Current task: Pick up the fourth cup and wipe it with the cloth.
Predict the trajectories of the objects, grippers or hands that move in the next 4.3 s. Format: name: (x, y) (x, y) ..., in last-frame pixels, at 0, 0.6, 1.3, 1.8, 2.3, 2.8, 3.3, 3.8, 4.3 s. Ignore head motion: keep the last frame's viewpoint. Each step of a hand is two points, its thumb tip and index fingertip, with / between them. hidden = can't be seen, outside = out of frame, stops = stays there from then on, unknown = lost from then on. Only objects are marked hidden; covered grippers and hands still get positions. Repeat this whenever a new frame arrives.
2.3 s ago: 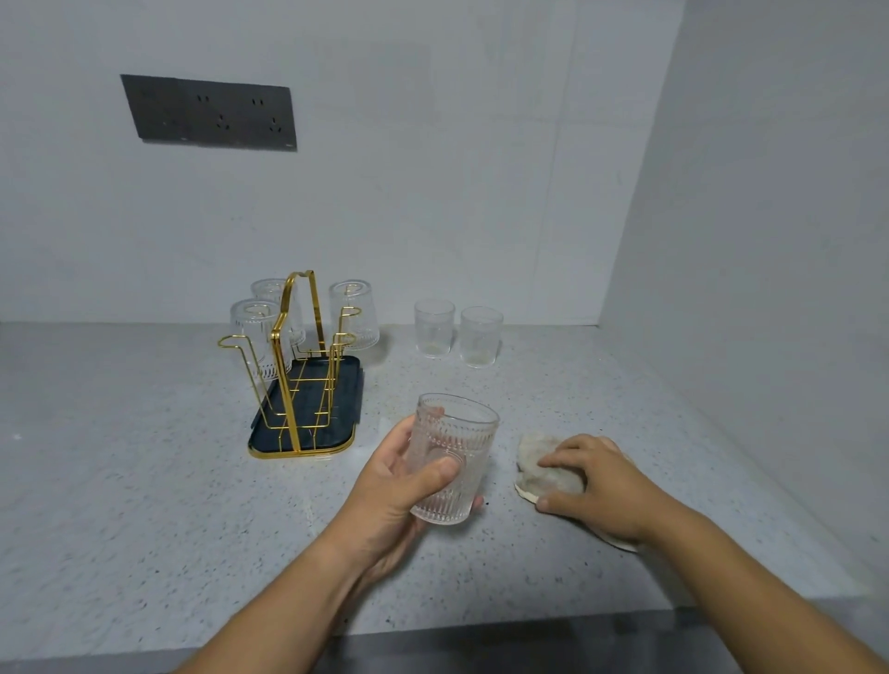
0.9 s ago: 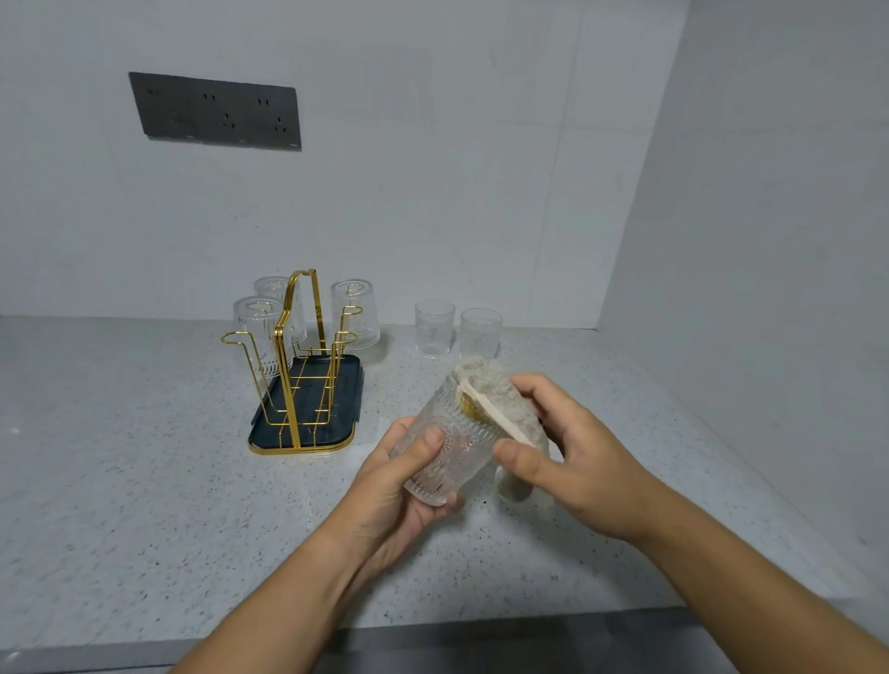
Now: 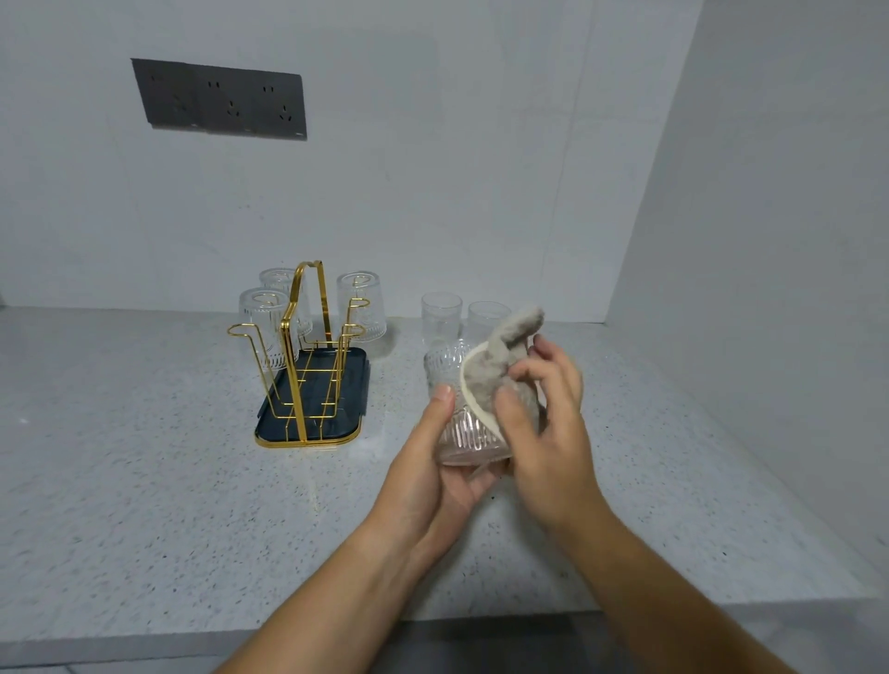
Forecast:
clear ribbed glass cup: (467, 406) (475, 411) (473, 402) (470, 397) (460, 386) (456, 390) (470, 392) (461, 382) (483, 410)
grey and yellow cloth: (500, 372) (519, 402) (507, 386) (496, 422) (505, 389) (494, 390) (496, 427) (496, 418) (526, 380)
left hand: (450, 391)/(484, 388) (474, 364)/(502, 372) (475, 357)/(498, 369) (437, 345)/(481, 379) (444, 352)/(498, 362) (481, 360)/(496, 369) (455, 348)/(477, 370) (457, 332)/(480, 365) (493, 377)/(527, 394)
right hand: (487, 398)/(487, 386) (529, 368)/(478, 360) (493, 389)/(517, 320) (486, 429)/(520, 361) (508, 369)/(504, 321) (492, 383)/(502, 329) (489, 433)/(516, 364) (492, 412)/(516, 346) (531, 373)/(528, 316)

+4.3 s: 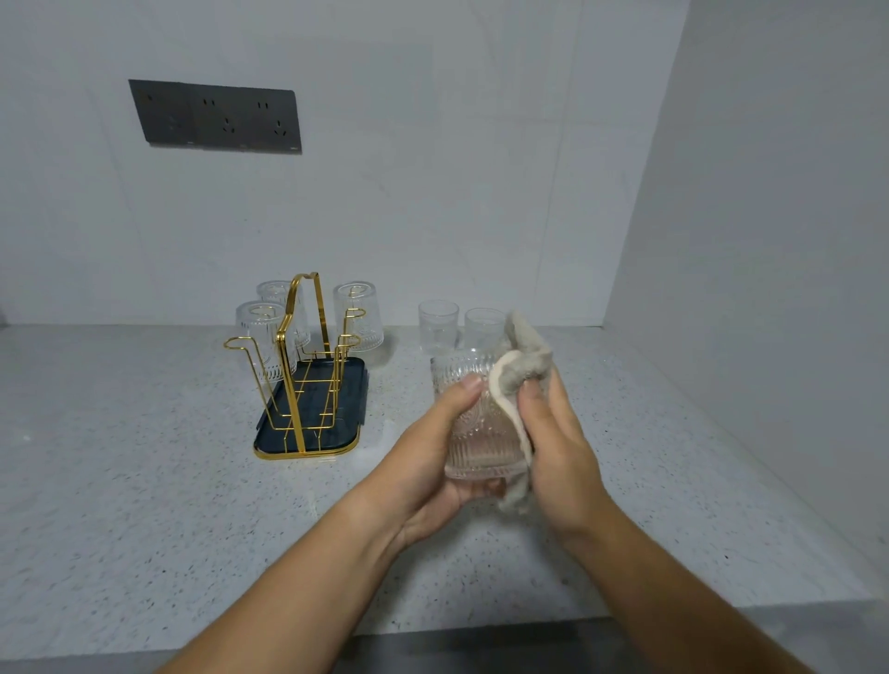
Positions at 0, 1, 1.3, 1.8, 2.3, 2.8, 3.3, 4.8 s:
clear ribbed glass cup: (476, 417) (463, 392) (470, 394) (476, 417) (475, 433) (482, 432) (478, 445) (475, 435)
grey and yellow cloth: (518, 386) (492, 429) (511, 398) (515, 424) (519, 399) (499, 447) (491, 452) (489, 451)
left hand: (485, 384)/(520, 400) (441, 350)/(486, 356) (502, 380)/(517, 385) (488, 399)/(501, 395) (469, 405)/(478, 405) (475, 406)/(477, 410) (476, 400)/(468, 420) (474, 386)/(459, 398)
right hand: (522, 379)/(518, 323) (487, 438)/(507, 363) (503, 390)/(514, 331) (516, 420)/(519, 361) (531, 380)/(519, 366) (479, 518)/(452, 457) (499, 508)/(457, 452) (473, 515)/(450, 468)

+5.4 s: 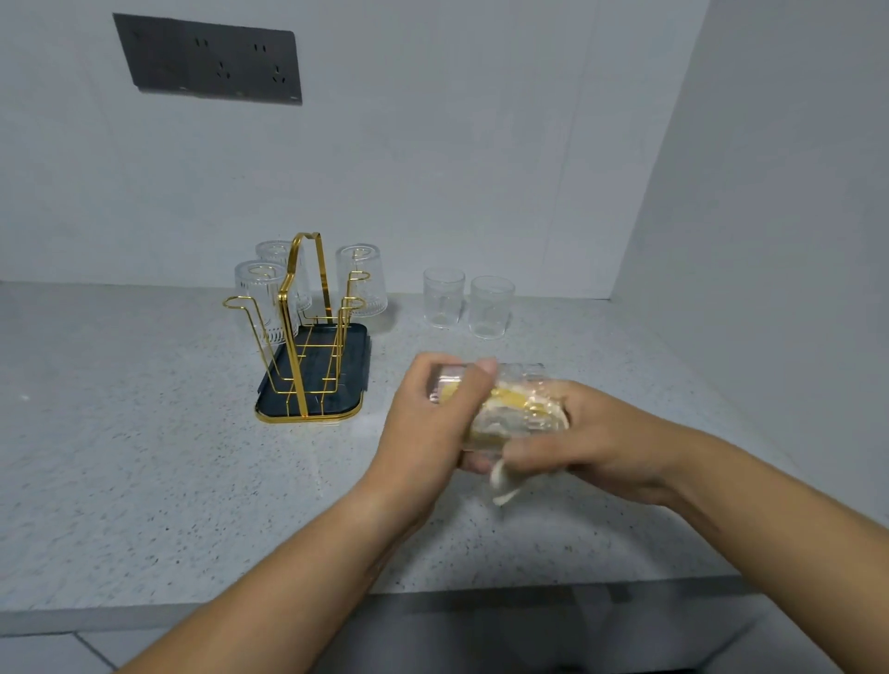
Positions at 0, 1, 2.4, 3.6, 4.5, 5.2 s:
clear ribbed glass cup: (497, 406) (487, 409) (462, 395) (480, 381) (474, 396) (477, 419)
grey and yellow cloth: (514, 420) (496, 427) (514, 391) (524, 401) (513, 414) (521, 429)
left hand: (493, 359)/(483, 370) (475, 350)/(482, 374) (449, 340)/(454, 361) (501, 357)/(461, 342) (470, 330)/(489, 381) (486, 359)/(516, 422)
right hand: (494, 469)/(463, 423) (482, 500)/(460, 441) (498, 402)/(494, 365) (541, 362)/(500, 376) (509, 419)/(497, 396) (519, 432)/(507, 426)

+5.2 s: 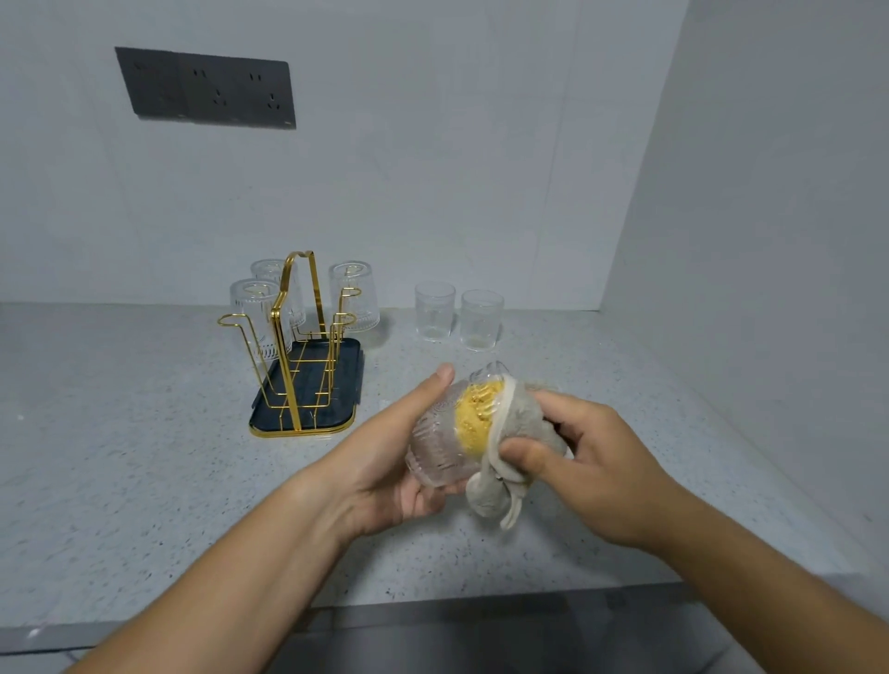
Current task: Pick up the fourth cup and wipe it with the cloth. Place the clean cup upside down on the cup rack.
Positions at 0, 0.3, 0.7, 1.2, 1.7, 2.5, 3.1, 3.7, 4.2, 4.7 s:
clear ribbed glass cup: (460, 428) (469, 439) (423, 392) (390, 352) (424, 350) (412, 362) (437, 396) (459, 408) (420, 342) (437, 274)
grey and yellow cloth: (501, 436) (513, 427) (529, 375) (488, 421) (482, 416) (485, 421) (552, 417) (550, 456) (566, 460) (566, 460)
left hand: (467, 371)/(498, 431) (496, 452)/(507, 440) (455, 402)/(461, 378) (424, 338)/(399, 316) (480, 354)/(430, 332) (458, 353)/(424, 337) (470, 375)/(442, 361) (490, 390)/(471, 381) (445, 330)/(430, 313) (385, 264)/(359, 259)
right hand: (499, 440)/(489, 434) (509, 406)/(498, 410) (546, 361)/(524, 336) (515, 393)/(484, 374) (502, 370)/(447, 361) (502, 377)/(468, 368) (555, 393)/(540, 385) (544, 410)/(540, 411) (463, 354)/(422, 354) (448, 260)/(455, 266)

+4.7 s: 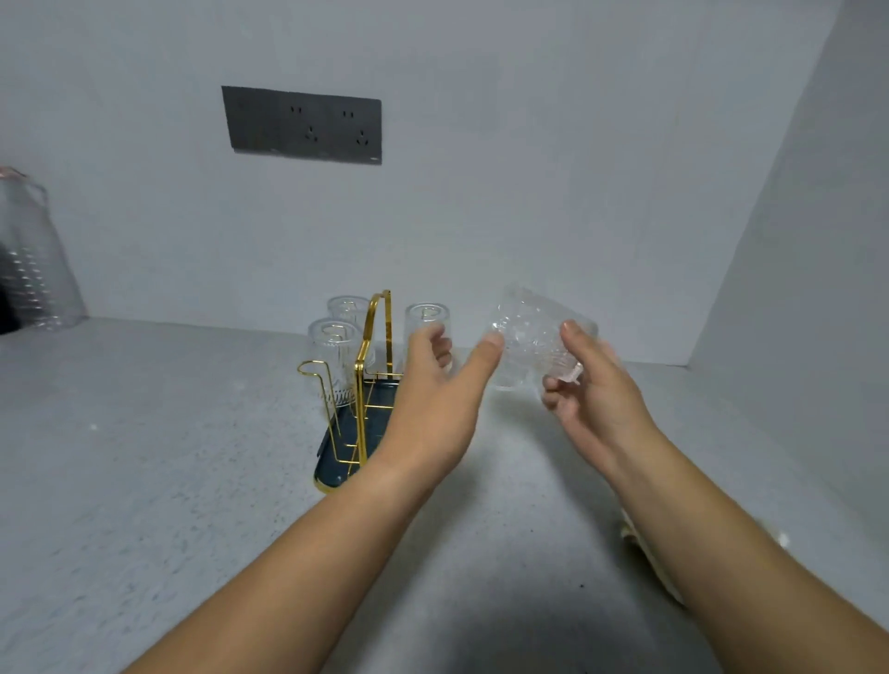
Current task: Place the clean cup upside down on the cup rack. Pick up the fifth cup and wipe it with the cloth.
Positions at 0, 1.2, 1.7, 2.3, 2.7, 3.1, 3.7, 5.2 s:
clear ribbed glass cup: (542, 335) (433, 369) stops
grey and yellow cloth: (653, 553) (653, 553) (653, 553) (653, 553) (653, 553) (653, 553) (688, 576) (575, 504)
clear ribbed glass cup: (563, 371) (563, 371) (563, 371) (565, 371) (564, 370) (590, 371) (581, 503) (556, 494)
left hand: (495, 328)/(457, 314) (400, 288)/(420, 312) (424, 280)/(425, 287) (535, 354)/(542, 364) (539, 346)/(567, 361) (575, 376)/(582, 360) (597, 512)/(592, 482) (562, 449)/(576, 457)
right hand: (557, 321)/(559, 325) (414, 368)/(427, 326) (466, 360)/(479, 314) (556, 385)/(586, 359) (548, 386)/(561, 363) (582, 370)/(567, 373) (659, 521)/(651, 527) (587, 513)/(584, 454)

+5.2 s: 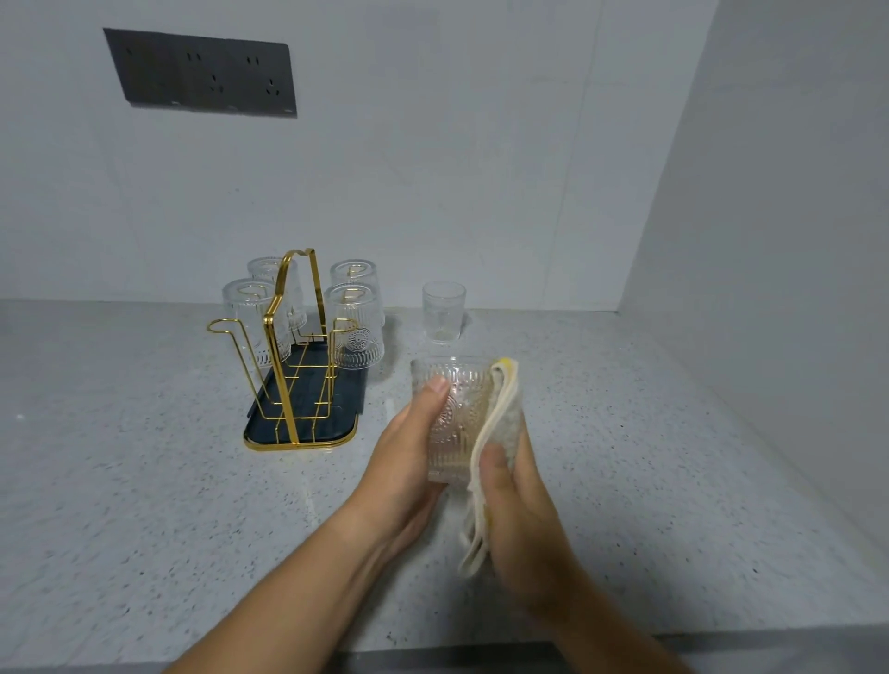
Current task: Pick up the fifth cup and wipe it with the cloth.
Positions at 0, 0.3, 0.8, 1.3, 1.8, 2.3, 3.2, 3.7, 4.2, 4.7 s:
grey and yellow cloth: (496, 438) (492, 431) (491, 440) (533, 410) (509, 438) (512, 439) (515, 428) (510, 445) (528, 403) (529, 406)
clear ribbed glass cup: (453, 420) (446, 421) (459, 403) (497, 433) (466, 407) (477, 403) (484, 404) (485, 407) (490, 409) (495, 403)
left hand: (458, 378)/(483, 390) (463, 383)/(444, 386) (426, 357)/(484, 370) (500, 400)/(508, 396) (480, 387)/(458, 383) (461, 365)/(472, 371) (502, 377)/(487, 372) (454, 361)/(471, 384) (496, 369)/(509, 390) (512, 373)/(517, 378)
right hand: (481, 434)/(483, 384) (481, 434)/(491, 377) (486, 438)/(492, 379) (548, 385)/(506, 379) (498, 445)/(500, 389) (510, 438)/(503, 390) (510, 434)/(515, 375) (504, 441)/(507, 393) (532, 385)/(507, 356) (526, 389)/(522, 347)

